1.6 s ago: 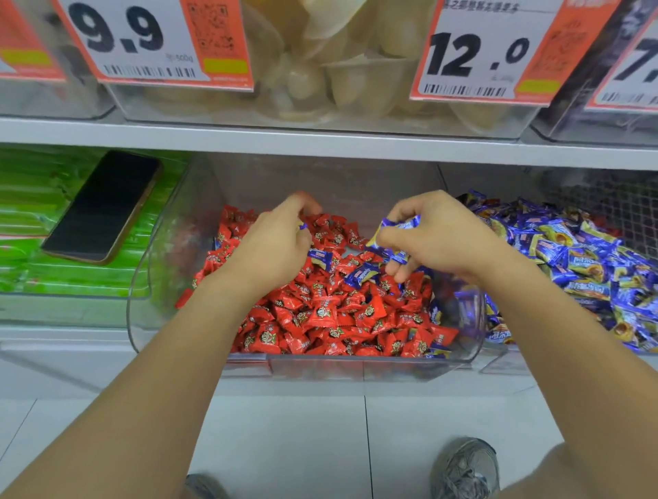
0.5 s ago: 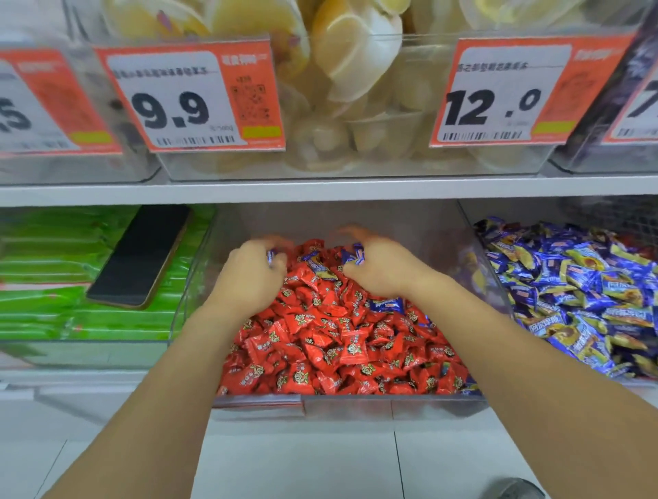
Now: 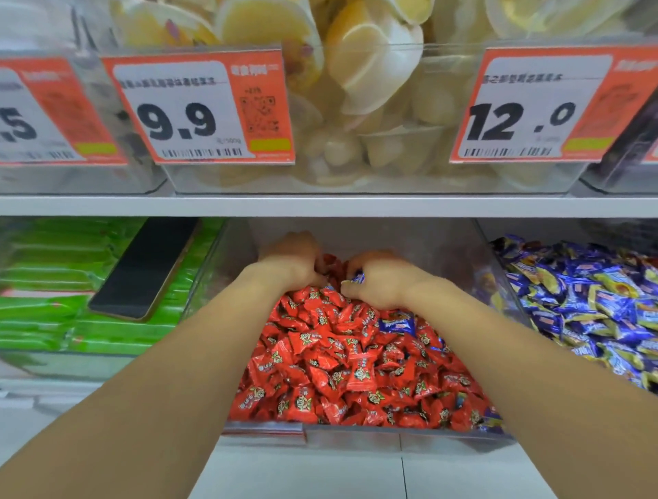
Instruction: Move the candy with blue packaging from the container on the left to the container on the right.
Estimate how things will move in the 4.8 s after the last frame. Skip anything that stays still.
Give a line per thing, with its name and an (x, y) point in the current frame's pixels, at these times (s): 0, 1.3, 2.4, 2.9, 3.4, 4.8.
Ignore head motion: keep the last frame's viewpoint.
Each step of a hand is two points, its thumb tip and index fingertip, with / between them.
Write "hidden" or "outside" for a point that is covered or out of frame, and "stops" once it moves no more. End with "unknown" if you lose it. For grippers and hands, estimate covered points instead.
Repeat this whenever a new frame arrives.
left hand: (330, 280)/(323, 273) (623, 291)/(625, 245) (338, 334)/(334, 310) (395, 392)/(373, 319) (393, 419)/(388, 327) (322, 329)/(331, 291)
right hand: (338, 283)/(348, 278) outside (378, 389)/(370, 317) (457, 391)/(389, 295) (467, 422)/(397, 338) (369, 326)/(348, 288)

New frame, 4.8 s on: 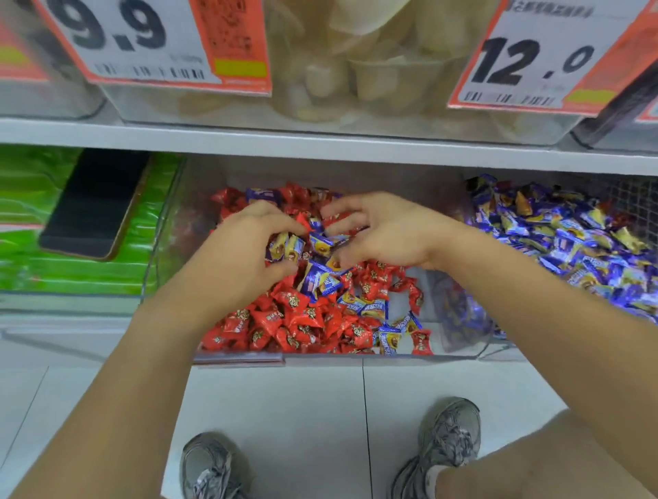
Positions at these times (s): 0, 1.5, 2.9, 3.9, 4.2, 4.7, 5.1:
bunch of blue-wrapped candies: (325, 243) (395, 216) (390, 276) (376, 288) (379, 295) (392, 270) (389, 278)
bunch of blue-wrapped candies: (286, 247) (303, 241) (349, 223) (322, 230) (349, 263) (344, 240) (334, 254)
left hand: (296, 268)/(305, 230) (328, 220)/(315, 232) (350, 226)/(361, 219) (339, 236)/(344, 236) (350, 273)/(354, 244) (361, 253)/(353, 237) (344, 260)/(338, 258)
right hand: (342, 265)/(322, 226) (379, 215)/(377, 216) (382, 285)/(395, 283) (359, 311)/(395, 300) (368, 318)/(393, 299) (383, 286)/(399, 273) (384, 308)/(381, 279)

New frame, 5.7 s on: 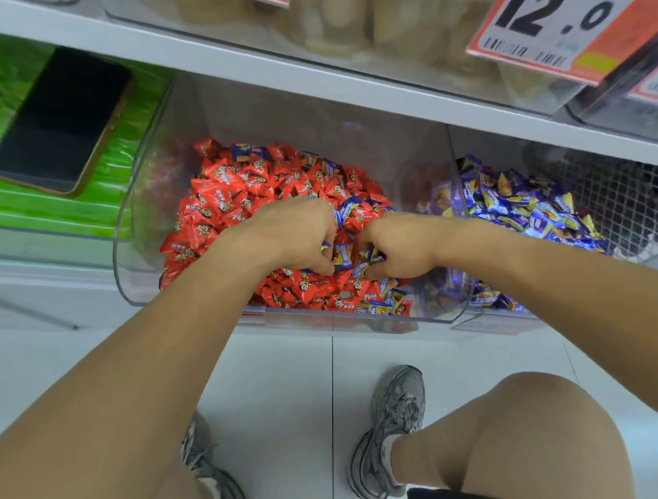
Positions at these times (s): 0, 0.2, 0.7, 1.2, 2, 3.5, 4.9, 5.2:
bunch of blue-wrapped candies: (370, 255) (381, 242) (465, 214) (588, 181) hidden hidden hidden hidden
bunch of blue-wrapped candies: (329, 249) (330, 238) (350, 245) (482, 194) hidden hidden hidden hidden
bunch of blue-wrapped candies: hidden hidden hidden hidden hidden (335, 239) (260, 167) (283, 159)
left hand: (332, 268)/(321, 260) (328, 250)/(320, 253) (353, 252)/(356, 238) (490, 188)/(495, 203) (455, 219)/(464, 194) (358, 270)/(359, 203) (289, 159)/(291, 195) (294, 159)/(312, 178)
right hand: (362, 274)/(375, 257) (370, 260)/(399, 254) (445, 224)/(438, 212) (565, 178)/(564, 182) (572, 192)/(570, 178) (326, 223)/(320, 224) (364, 194)/(352, 198) (364, 208)/(349, 203)

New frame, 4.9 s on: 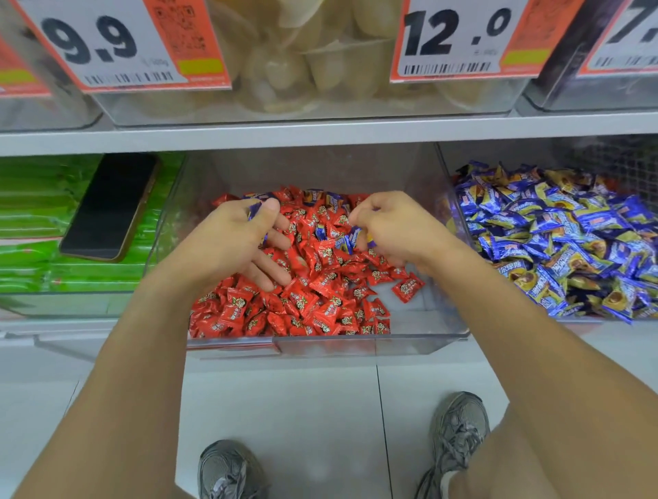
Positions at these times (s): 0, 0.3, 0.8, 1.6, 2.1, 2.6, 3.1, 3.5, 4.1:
bunch of blue-wrapped candies: (255, 211) (277, 200) (280, 202) (284, 204) (256, 205) (278, 199) (299, 193) (315, 189) (330, 207)
bunch of blue-wrapped candies: (360, 240) (354, 237) (350, 233) (363, 202) (372, 182) (347, 209) (362, 206) (375, 203) (413, 238)
left hand: (278, 200)/(288, 231) (287, 198)/(306, 212) (328, 244)/(319, 223) (269, 187)/(283, 211) (256, 180)/(271, 200) (274, 179)/(290, 192) (319, 211)/(306, 202) (323, 194)/(317, 189) (317, 199)/(311, 227)
right hand: (359, 217)/(349, 223) (366, 230)/(353, 228) (322, 244)/(357, 244) (332, 190)/(351, 227) (349, 173)/(360, 194) (335, 195)/(348, 214) (333, 217)/(352, 227) (342, 198)/(354, 205) (388, 202)/(391, 226)

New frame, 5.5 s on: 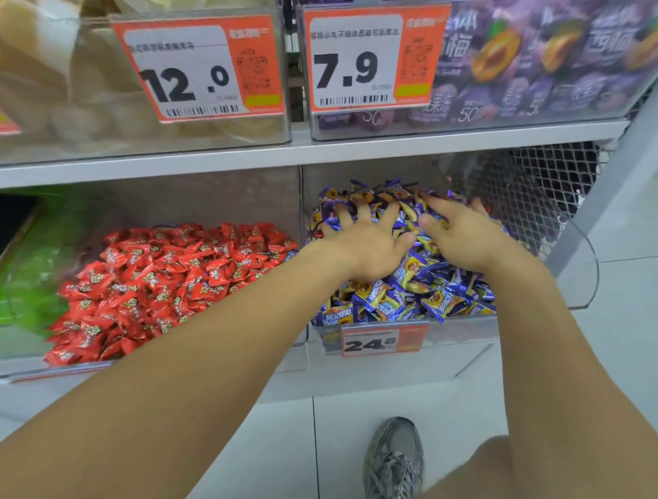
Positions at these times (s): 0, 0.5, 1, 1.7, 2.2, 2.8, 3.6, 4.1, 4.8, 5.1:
bunch of blue-wrapped candies: hidden hidden hidden hidden (229, 306) (243, 316) (270, 256) (233, 254) (233, 249) (158, 250)
bunch of blue-wrapped candies: hidden hidden hidden hidden hidden hidden hidden (198, 262) (148, 239) (142, 260)
left hand: (411, 235)/(392, 203) (225, 275)/(235, 265) (164, 303)/(170, 278) (207, 296)/(212, 277) (213, 304)/(217, 259) (181, 314)/(197, 318) (188, 248)/(183, 271) (189, 256)/(191, 253) (161, 240)/(163, 232) (153, 219)/(169, 237)
right hand: (422, 212)/(423, 191) (229, 282)/(220, 264) (195, 331)/(198, 263) (223, 325)/(226, 290) (203, 293)/(203, 277) (245, 317)/(242, 313) (267, 293)/(280, 259) (225, 276)/(219, 262) (228, 261)/(227, 244) (159, 241)/(163, 233)

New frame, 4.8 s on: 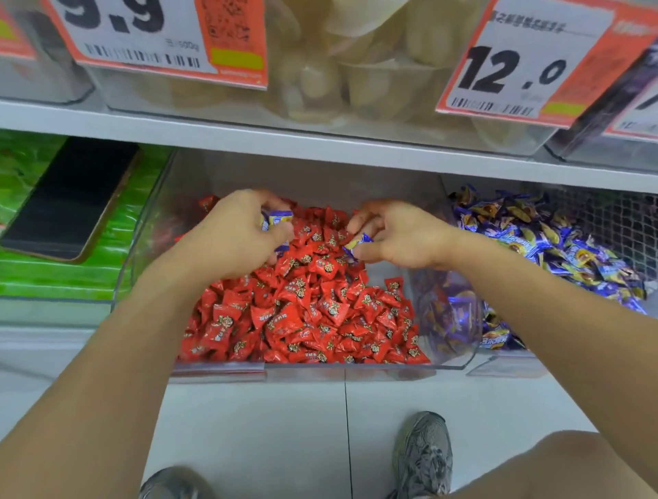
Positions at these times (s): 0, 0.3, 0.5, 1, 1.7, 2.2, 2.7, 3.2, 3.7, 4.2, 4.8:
bunch of blue-wrapped candies: (357, 244) (305, 240) hidden hidden hidden hidden hidden hidden hidden hidden hidden
bunch of blue-wrapped candies: (276, 220) (279, 246) (281, 232) (218, 243) (236, 254) (253, 236) (237, 249) (261, 231) (233, 239) (213, 220) (232, 236)
left hand: (291, 224)/(292, 215) (299, 203)/(309, 225) (313, 227)/(301, 248) (237, 238)/(227, 245) (242, 249)/(246, 255) (273, 246)/(277, 224) (255, 243)/(250, 255) (261, 223)/(277, 223) (240, 235)/(223, 247) (231, 213)/(222, 236) (244, 230)/(231, 244)
right hand: (352, 257)/(349, 237) (306, 229)/(310, 220) (291, 207)/(298, 210) (228, 268)/(220, 231) (275, 234)/(271, 229) (269, 221)/(269, 228) (286, 234)/(287, 226) (258, 207)/(264, 204) (293, 206)/(278, 192) (288, 212)/(282, 207) (284, 229)/(277, 210)

